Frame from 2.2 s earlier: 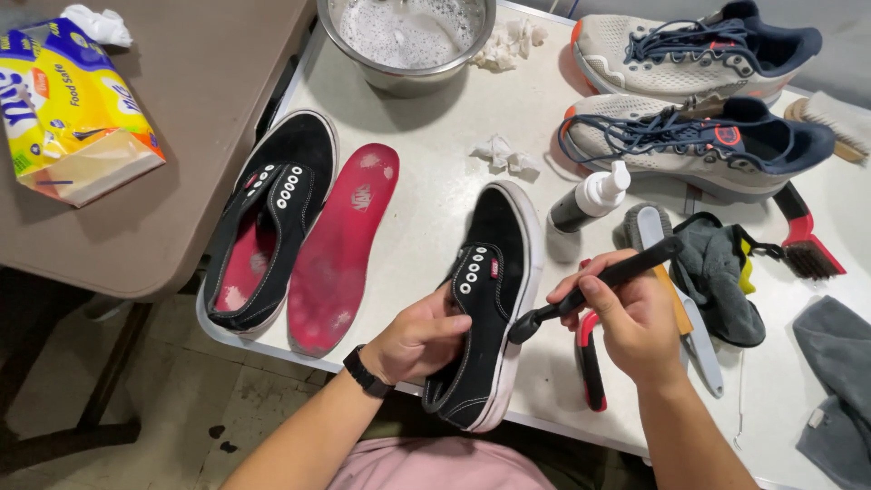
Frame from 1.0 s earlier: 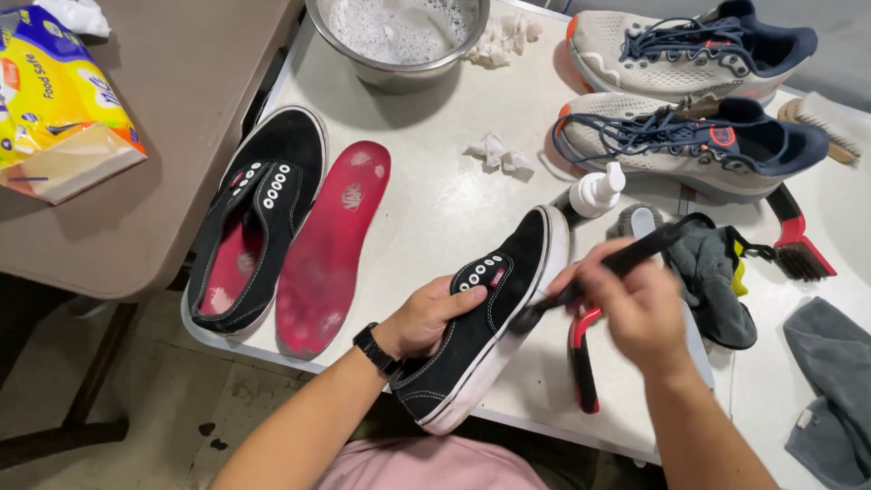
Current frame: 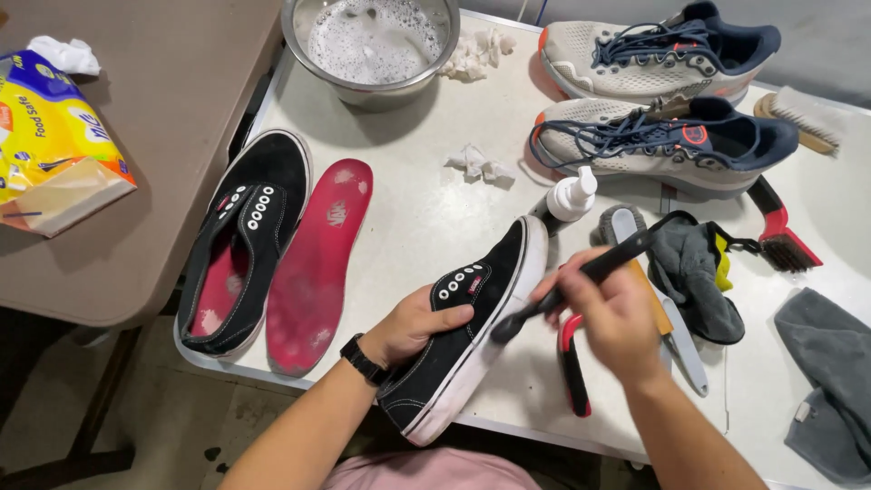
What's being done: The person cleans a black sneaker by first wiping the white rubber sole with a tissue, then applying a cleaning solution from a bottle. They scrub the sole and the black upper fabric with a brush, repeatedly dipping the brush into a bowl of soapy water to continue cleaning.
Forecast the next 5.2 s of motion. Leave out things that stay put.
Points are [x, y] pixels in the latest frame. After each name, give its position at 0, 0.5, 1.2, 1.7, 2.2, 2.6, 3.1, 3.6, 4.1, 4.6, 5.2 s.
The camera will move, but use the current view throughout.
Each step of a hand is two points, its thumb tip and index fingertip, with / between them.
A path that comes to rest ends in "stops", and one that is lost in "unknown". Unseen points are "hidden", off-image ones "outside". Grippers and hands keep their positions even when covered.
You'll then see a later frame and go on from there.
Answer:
black long-handled brush: [574, 283] [579, 268] [521, 340] [541, 334] [547, 333] [566, 312] [545, 339] [549, 350] [591, 305] [551, 321] [597, 280]
left hand: [474, 304]/[482, 302] [469, 304]/[487, 294] [466, 298]/[479, 297] [466, 300]/[480, 305] [452, 312]/[475, 286] [456, 316]/[479, 298] [458, 318]/[479, 304] [449, 310]/[472, 287] [440, 330]/[464, 319] [448, 332]/[472, 318] [442, 317]/[460, 315]
right hand: [566, 272]/[564, 275] [565, 261]/[564, 269] [512, 332]/[513, 335] [528, 325]/[527, 334] [539, 324]/[542, 329] [562, 300]/[559, 307] [539, 326]/[539, 335] [541, 340]/[541, 347] [587, 291]/[585, 296] [545, 304]/[542, 318] [596, 263]/[596, 271]

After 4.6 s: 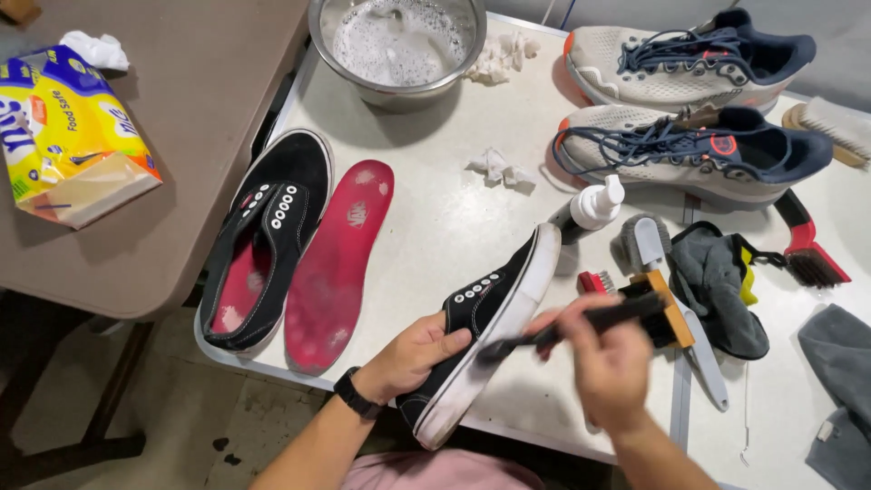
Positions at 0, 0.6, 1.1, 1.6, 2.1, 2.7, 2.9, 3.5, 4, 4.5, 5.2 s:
black sneaker with white sole: [485, 333] [479, 329] [471, 328] [471, 328] [474, 327] [474, 328] [474, 327] [472, 336] [448, 328] [441, 330] [440, 333]
black long-handled brush: [573, 327] [621, 287] [586, 300] [575, 292] [564, 292] [612, 248] [586, 271] [650, 270] [592, 310] [582, 308] [575, 306]
left hand: [467, 335]/[490, 322] [461, 319]/[478, 318] [457, 314]/[473, 316] [453, 312]/[470, 316] [456, 318]/[472, 319] [457, 318]/[475, 316] [459, 318]/[477, 316] [461, 351]/[481, 335] [443, 311]/[460, 298] [442, 305]/[462, 291] [442, 309]/[464, 307]
right hand: [567, 310]/[564, 323] [620, 271]/[620, 279] [590, 285]/[587, 287] [581, 277]/[572, 279] [562, 277]/[560, 281] [618, 232]/[615, 242] [589, 250]/[586, 264] [611, 285]/[650, 240] [547, 314]/[551, 297] [545, 310]/[548, 294] [534, 312]/[539, 295]

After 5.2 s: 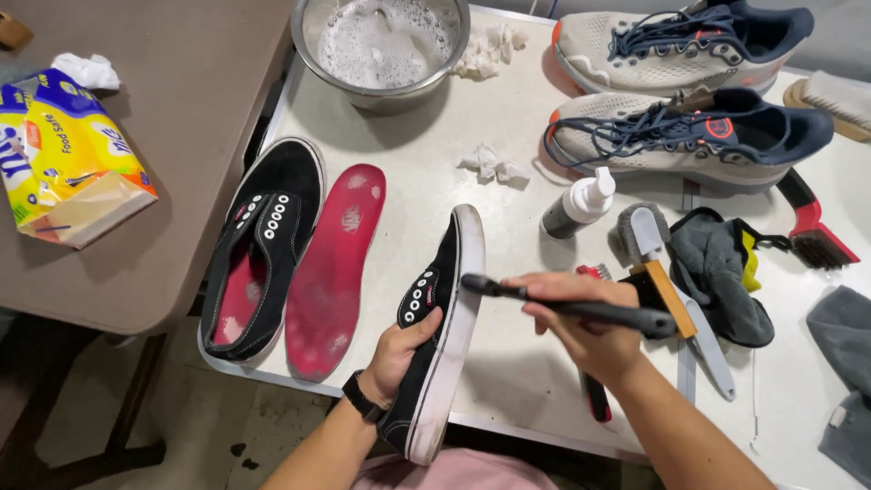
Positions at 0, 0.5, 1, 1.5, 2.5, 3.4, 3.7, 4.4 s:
black sneaker with white sole: [438, 333] [443, 348] [448, 351] stops
black long-handled brush: [568, 305] [559, 335] [578, 305] [572, 316] [574, 314] [601, 286] [562, 374] [589, 318]
left hand: [439, 310]/[462, 306] [442, 313]/[473, 333] [442, 314]/[473, 323] [449, 311]/[480, 322] [449, 312]/[478, 321] [452, 312]/[484, 320] [451, 312]/[488, 326] [448, 304]/[485, 311]
right hand: [527, 312]/[530, 295] [522, 347]/[521, 330] [541, 314]/[542, 297] [529, 317]/[533, 300] [533, 329]/[532, 316] [558, 286]/[567, 271] [515, 379]/[519, 362] [545, 314]/[553, 302]

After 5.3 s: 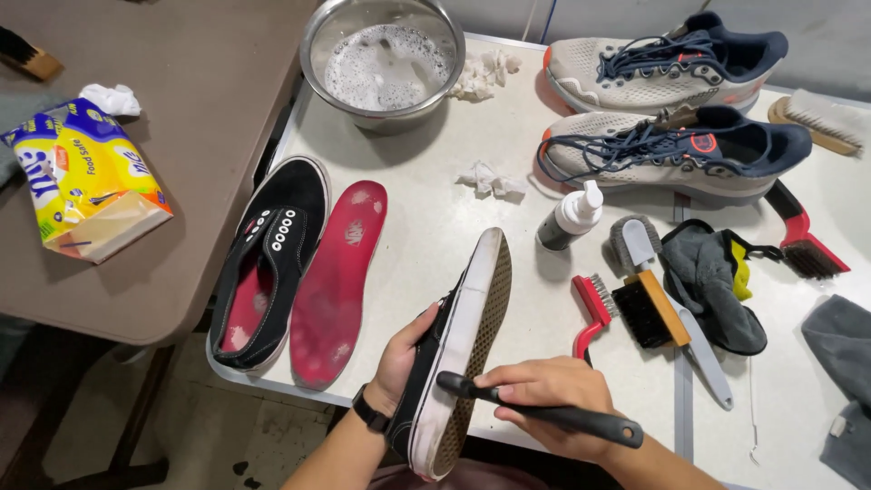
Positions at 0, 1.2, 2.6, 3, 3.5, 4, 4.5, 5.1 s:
black sneaker with white sole: [452, 354] [475, 283] [503, 291] [501, 289] [496, 288] stops
black long-handled brush: [539, 410] [575, 314] [532, 342] [497, 364] [496, 359] [506, 345] [509, 329] [563, 286]
left hand: [439, 306]/[475, 320] [432, 286]/[448, 307] [474, 328]/[443, 352] [471, 328]/[439, 350] [471, 328]/[439, 350] [468, 328]/[436, 351] [467, 328]/[436, 350] [461, 324]/[445, 356]
right hand: [495, 414]/[503, 395] [526, 310]/[533, 301] [513, 344]/[520, 327] [494, 353]/[501, 337] [479, 366]/[483, 356] [492, 351]/[498, 331] [494, 333]/[502, 309] [554, 283]/[556, 269]

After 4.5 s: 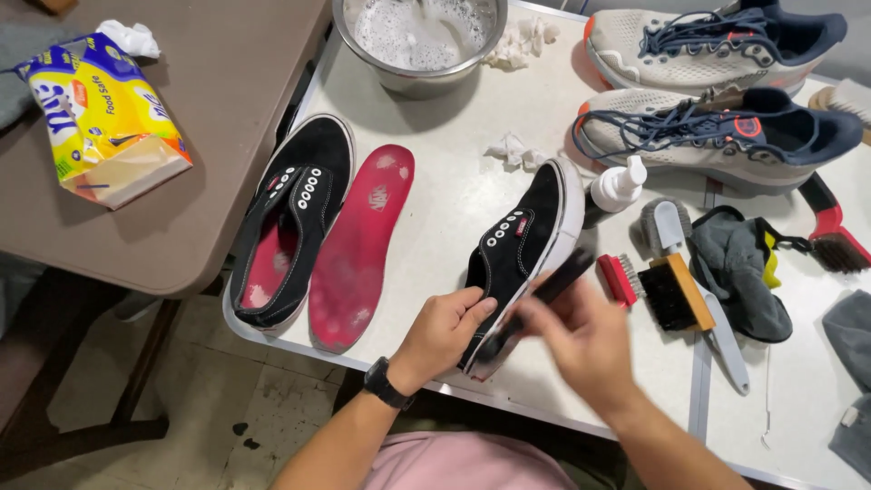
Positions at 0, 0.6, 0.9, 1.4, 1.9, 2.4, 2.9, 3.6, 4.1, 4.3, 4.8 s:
black sneaker with white sole: [524, 267] [519, 265] [519, 262] [521, 265] [520, 265] [520, 265] [521, 264] [519, 266] [506, 278] [503, 279] [515, 264]
black long-handled brush: [538, 302] [595, 262] [552, 309] [594, 283] [601, 271] [582, 290] [548, 308] [709, 115] outside outside outside
right hand: [523, 306]/[531, 283] [587, 259]/[589, 245] [539, 309]/[550, 291] [580, 277]/[592, 269] [593, 266]/[603, 257] [570, 285]/[577, 274] [535, 308]/[543, 296] [670, 102]/[710, 91] outside outside/[430, 4] outside

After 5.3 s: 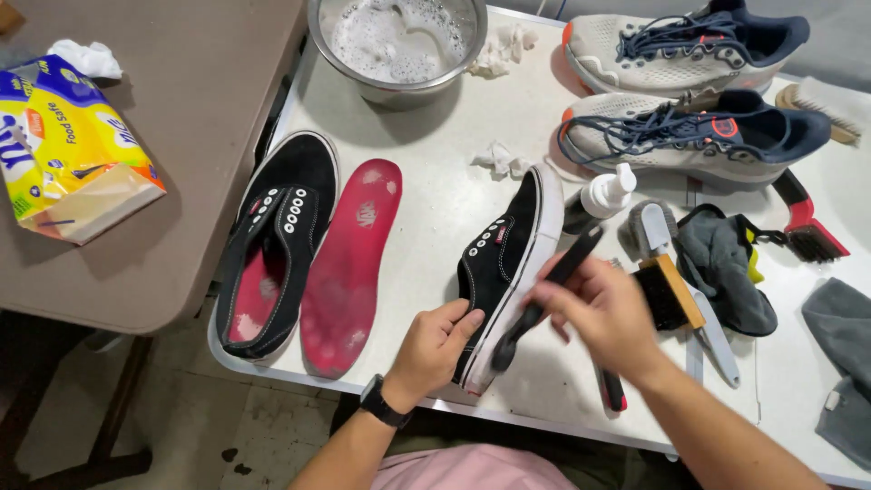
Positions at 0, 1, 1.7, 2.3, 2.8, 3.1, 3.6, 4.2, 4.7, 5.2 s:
black long-handled brush: [547, 294] [525, 331] [545, 320] [542, 349] [536, 358] [533, 348] [516, 362] [487, 364] [506, 345] [544, 338]
left hand: [474, 310]/[466, 338] [475, 314]/[450, 340] [473, 313]/[446, 338] [473, 314]/[446, 340] [474, 315]/[446, 340] [472, 311]/[444, 337] [474, 313]/[444, 340] [478, 316]/[451, 342] [479, 316]/[456, 341] [478, 316]/[448, 340]
right hand: [533, 290]/[537, 276] [506, 336]/[511, 322] [542, 299]/[545, 301] [524, 350]/[518, 352] [519, 357]/[521, 351] [517, 348]/[515, 347] [500, 361]/[503, 359] [475, 372]/[478, 356] [492, 351]/[496, 334] [527, 335]/[520, 341]

